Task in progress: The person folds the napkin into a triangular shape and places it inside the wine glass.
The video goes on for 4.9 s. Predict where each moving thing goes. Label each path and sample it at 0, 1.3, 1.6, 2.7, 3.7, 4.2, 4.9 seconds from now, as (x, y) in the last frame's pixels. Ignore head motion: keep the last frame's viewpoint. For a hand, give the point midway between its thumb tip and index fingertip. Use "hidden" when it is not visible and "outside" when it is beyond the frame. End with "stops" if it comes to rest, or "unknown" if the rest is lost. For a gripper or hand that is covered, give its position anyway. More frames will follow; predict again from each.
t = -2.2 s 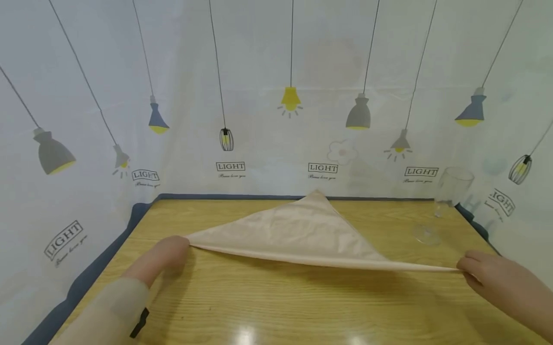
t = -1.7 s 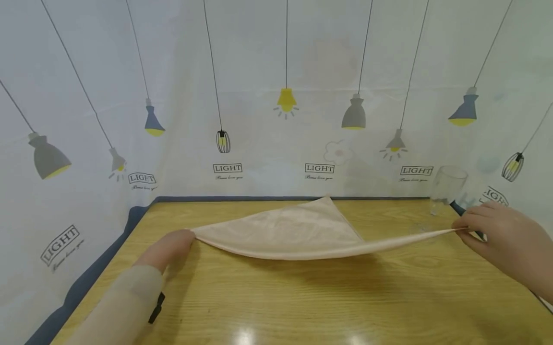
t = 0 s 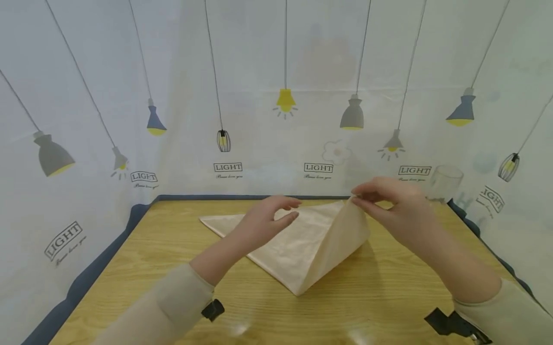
cream satin napkin: (302, 245) (302, 250) (303, 251) (299, 251) (292, 253) (294, 252) (301, 249)
left hand: (299, 208) (333, 205) (334, 203) (325, 208) (302, 210) (285, 210) (272, 205)
right hand: (351, 199) (336, 211) (336, 212) (341, 236) (347, 241) (348, 236) (368, 242)

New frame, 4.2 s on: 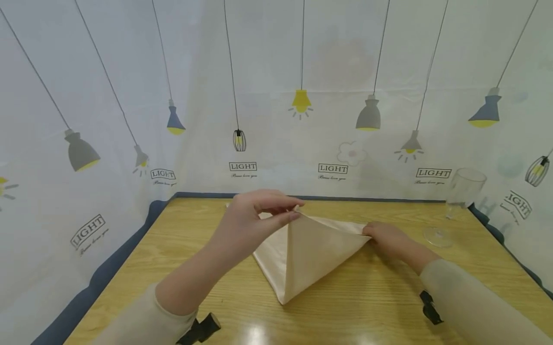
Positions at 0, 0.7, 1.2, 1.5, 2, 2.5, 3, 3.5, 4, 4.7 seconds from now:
cream satin napkin: (308, 251) (314, 249) (323, 252) (319, 250) (303, 246) (289, 244) (284, 247) (284, 247) (283, 248) (301, 247)
left hand: (300, 209) (287, 204) (280, 196) (270, 186) (249, 173) (231, 164) (221, 164) (219, 166) (215, 167) (222, 169)
right hand: (362, 238) (383, 245) (398, 258) (397, 265) (383, 271) (362, 278) (346, 269) (339, 251) (331, 253) (349, 252)

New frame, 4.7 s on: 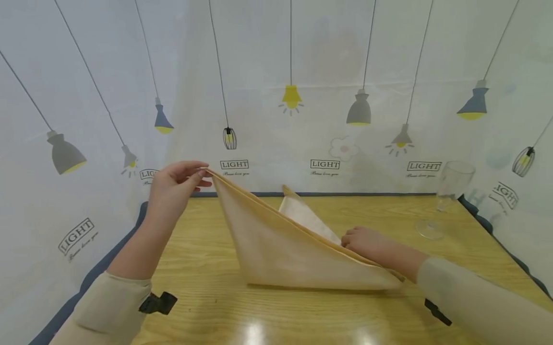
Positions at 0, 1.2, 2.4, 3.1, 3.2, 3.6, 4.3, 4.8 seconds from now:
cream satin napkin: (294, 244) (312, 254) (331, 247) (321, 244) (320, 243) (317, 244) (317, 249) (315, 250)
left hand: (211, 168) (235, 181) (227, 179) (214, 182) (213, 186) (216, 194) (209, 200) (214, 199)
right hand: (343, 248) (344, 240) (361, 241) (376, 242) (377, 243) (379, 245) (376, 258) (376, 265)

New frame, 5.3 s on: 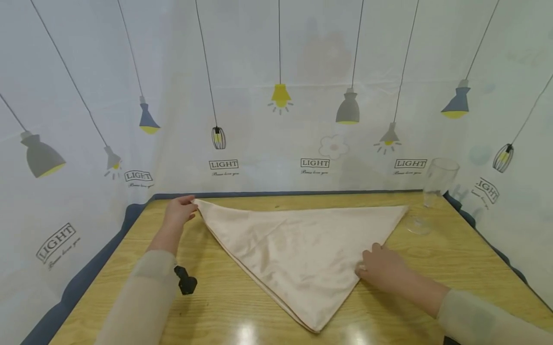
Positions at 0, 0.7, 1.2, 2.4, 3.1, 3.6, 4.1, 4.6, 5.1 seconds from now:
left hand: (201, 199) (212, 211) (234, 235) (235, 255) (259, 282) (287, 311) (295, 321) (289, 313) (298, 293)
right hand: (360, 265) (348, 267) (317, 296) (312, 305) (304, 315) (307, 316) (307, 319) (310, 308) (303, 295)

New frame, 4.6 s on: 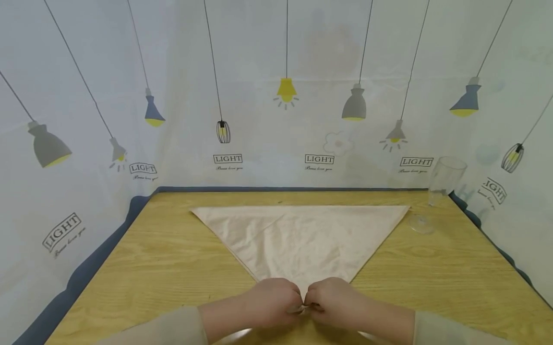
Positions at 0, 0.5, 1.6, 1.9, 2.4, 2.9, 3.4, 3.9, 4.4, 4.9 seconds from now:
left hand: (291, 308) (300, 289) (303, 276) (303, 279) (301, 305) (298, 308) (300, 314) (299, 311) (300, 318) (291, 314)
right hand: (312, 303) (305, 290) (306, 280) (304, 280) (304, 304) (306, 306) (309, 311) (305, 313) (309, 318) (314, 310)

